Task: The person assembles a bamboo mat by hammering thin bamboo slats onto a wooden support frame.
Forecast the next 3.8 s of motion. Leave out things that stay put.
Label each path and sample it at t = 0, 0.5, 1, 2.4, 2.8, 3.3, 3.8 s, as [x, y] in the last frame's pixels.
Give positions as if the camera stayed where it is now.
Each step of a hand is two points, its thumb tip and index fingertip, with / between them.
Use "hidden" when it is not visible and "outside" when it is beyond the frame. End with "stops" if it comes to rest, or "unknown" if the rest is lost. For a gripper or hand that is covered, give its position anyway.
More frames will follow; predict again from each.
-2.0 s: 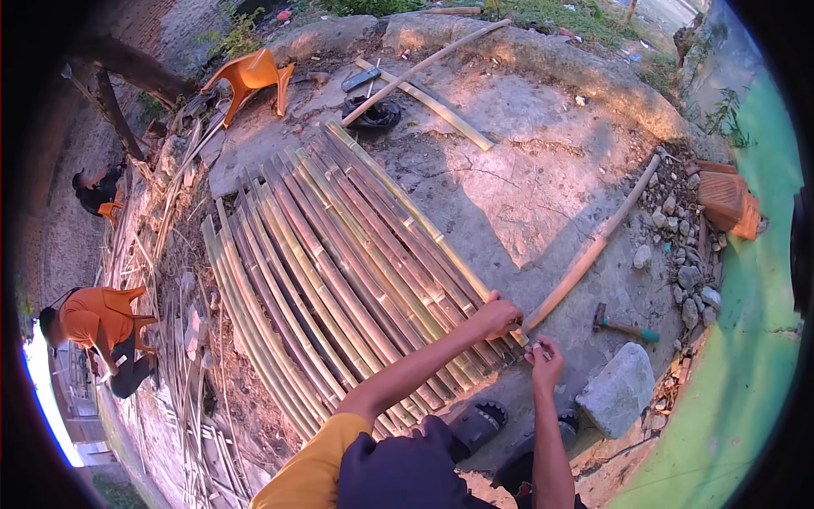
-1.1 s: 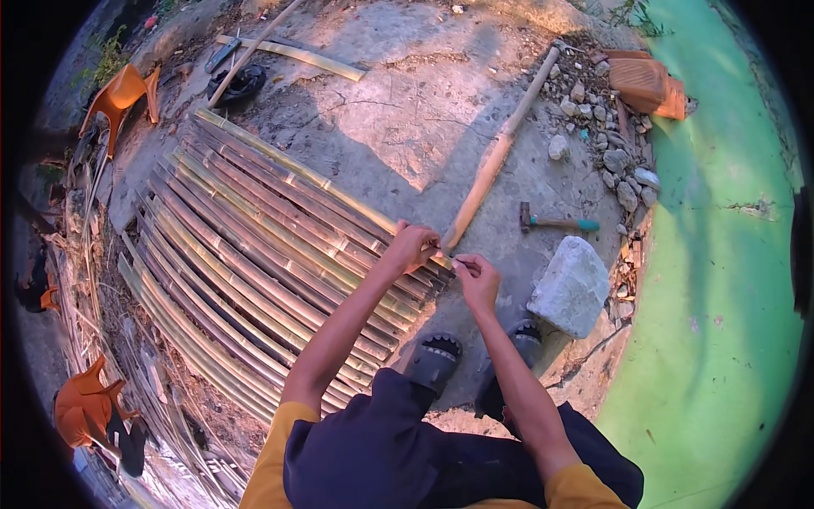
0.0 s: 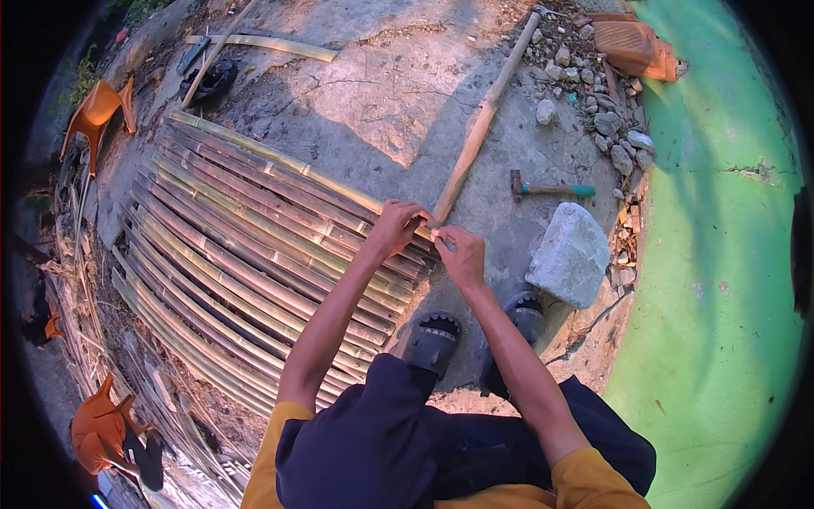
hammer with teal handle: [549, 190] [549, 190] [549, 190] [530, 94] [455, 259] stops
left hand: [425, 219]/[427, 215] [423, 227]/[429, 220] [423, 229]/[429, 223] [431, 236]/[427, 232] stops
right hand: [438, 232]/[439, 229] [443, 229]/[442, 224] [440, 234]/[439, 228] [530, 93]/[529, 89] [451, 256]/[455, 254] stops

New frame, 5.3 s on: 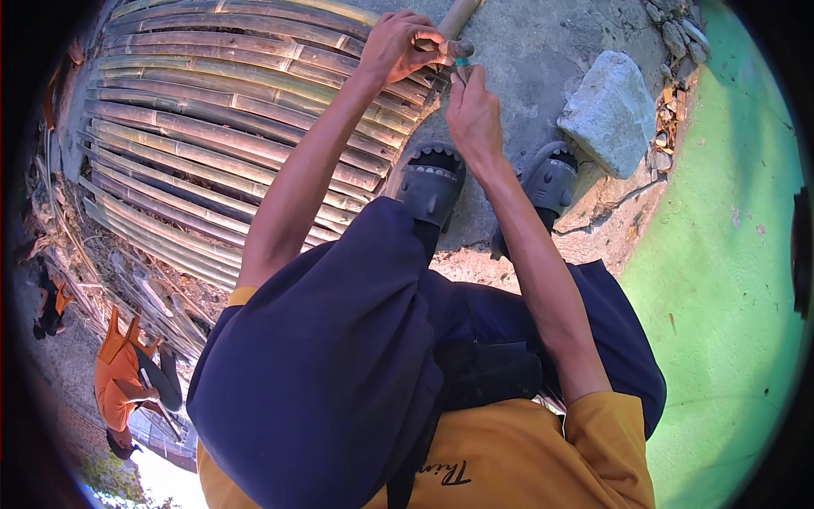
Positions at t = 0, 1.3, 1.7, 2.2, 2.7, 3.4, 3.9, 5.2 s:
hammer with teal handle: [463, 76] [474, 76] [463, 74] [486, 79] [480, 73] [460, 75] [475, 77] [484, 111]
long yellow-green bamboo slat: [324, 4] [328, 5] [335, 8] [355, 12] [343, 12] [347, 10] [333, 5] outside
right hand: [455, 75]/[467, 76] [460, 71]/[473, 71] [453, 73]/[466, 70] [469, 68]/[482, 66] [456, 70]/[470, 70] [450, 72]/[461, 67] [460, 70]/[470, 71] [470, 85]/[478, 90]

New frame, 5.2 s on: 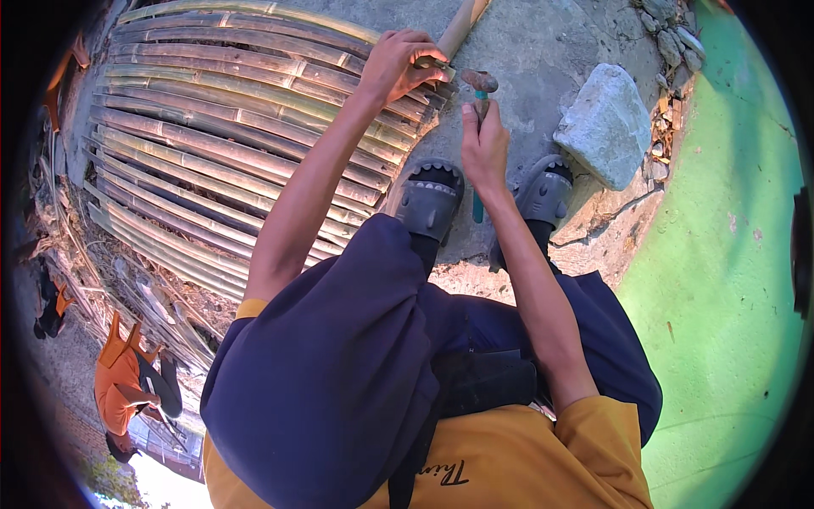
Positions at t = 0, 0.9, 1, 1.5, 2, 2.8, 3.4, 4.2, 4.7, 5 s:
hammer with teal handle: [481, 127] [469, 118] [467, 116] [466, 110] [468, 103] [460, 91] [460, 91] [491, 130] [490, 131] [486, 124]
left hand: [446, 75]/[444, 57] [437, 78]/[429, 32] [430, 78]/[427, 34] [421, 51]/[412, 41] [426, 49]/[423, 18] [421, 49]/[419, 18] unknown
right hand: [468, 102]/[475, 106] [458, 96]/[463, 98] [454, 94]/[460, 95] [457, 96]/[459, 97] [459, 92]/[465, 91] [454, 90]/[463, 86] [450, 87]/[461, 89] [481, 94]/[482, 105] [479, 102]/[481, 114] [474, 93]/[476, 104]

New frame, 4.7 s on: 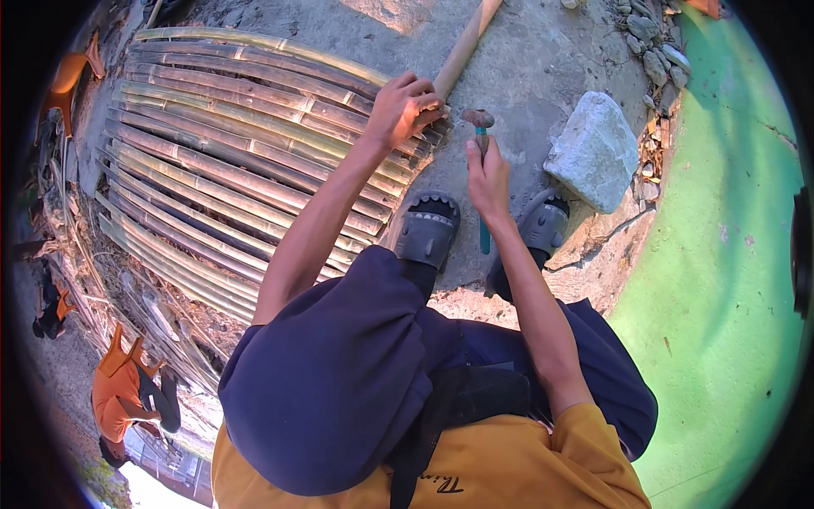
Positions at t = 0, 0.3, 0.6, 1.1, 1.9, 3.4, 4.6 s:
hammer with teal handle: [483, 163] [480, 157] [474, 149] [474, 128] [464, 112] [469, 144] [467, 126]
left hand: [440, 108]/[439, 98] [443, 109]/[437, 100] [442, 110]/[435, 99] [433, 106]/[434, 97] [430, 105]/[433, 90] [425, 96]/[421, 88] [425, 96]/[421, 88]
right hand: [473, 136]/[476, 147] [468, 128]/[471, 138] [456, 123]/[465, 126] [449, 105]/[463, 102] [444, 102]/[457, 94] [448, 118]/[459, 119] [443, 105]/[456, 101]

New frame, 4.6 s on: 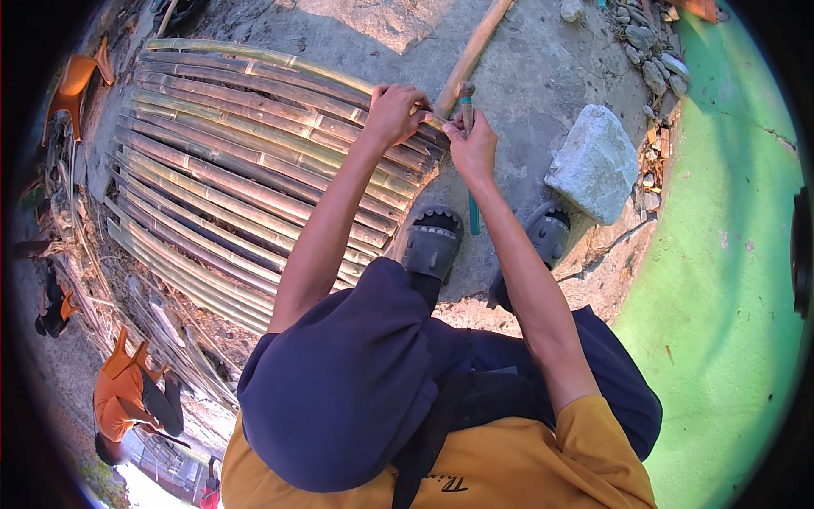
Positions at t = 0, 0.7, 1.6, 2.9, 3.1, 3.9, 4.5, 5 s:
hammer with teal handle: [469, 143] [470, 146] [474, 156] [484, 200] [479, 190] [475, 196] [484, 207] [482, 166]
long yellow-green bamboo slat: [290, 60] [288, 61] [290, 60] [287, 64] [291, 61] [288, 63] [287, 63] [274, 58]
right hand: [447, 122]/[459, 118] [447, 126]/[459, 123] [457, 127]/[463, 129] [473, 145]/[456, 160] [469, 143]/[452, 157] [464, 142]/[448, 157] [477, 159]/[467, 172] [474, 149]/[472, 152]

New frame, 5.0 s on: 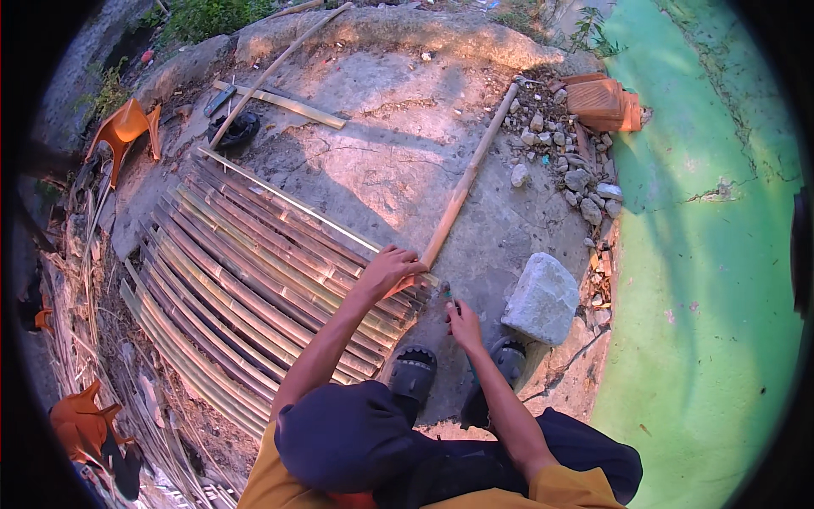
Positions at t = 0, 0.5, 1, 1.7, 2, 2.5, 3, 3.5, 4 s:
hammer with teal handle: [455, 313] [490, 272] [509, 302] [482, 331] [476, 328] [487, 324] [493, 323] [521, 321] [495, 298]
long yellow-green bamboo slat: [309, 211] [298, 202] [302, 217] [320, 235] [321, 235] [328, 235] [335, 238] [343, 224] [308, 211]
left hand: [421, 279]/[421, 267] [429, 274]/[419, 261] [448, 304]/[451, 286] [441, 331]/[441, 319] [443, 335]/[444, 323] [438, 320]/[436, 298] [417, 299]/[410, 275] [444, 296]/[445, 274] [415, 288]/[422, 265]
right hand: [448, 300]/[448, 302] [454, 238]/[457, 242] [475, 284]/[478, 276] [452, 311]/[461, 296] [448, 312]/[461, 297] [458, 308]/[472, 293] [461, 310]/[478, 294] [489, 311]/[508, 293] [462, 301]/[470, 277]

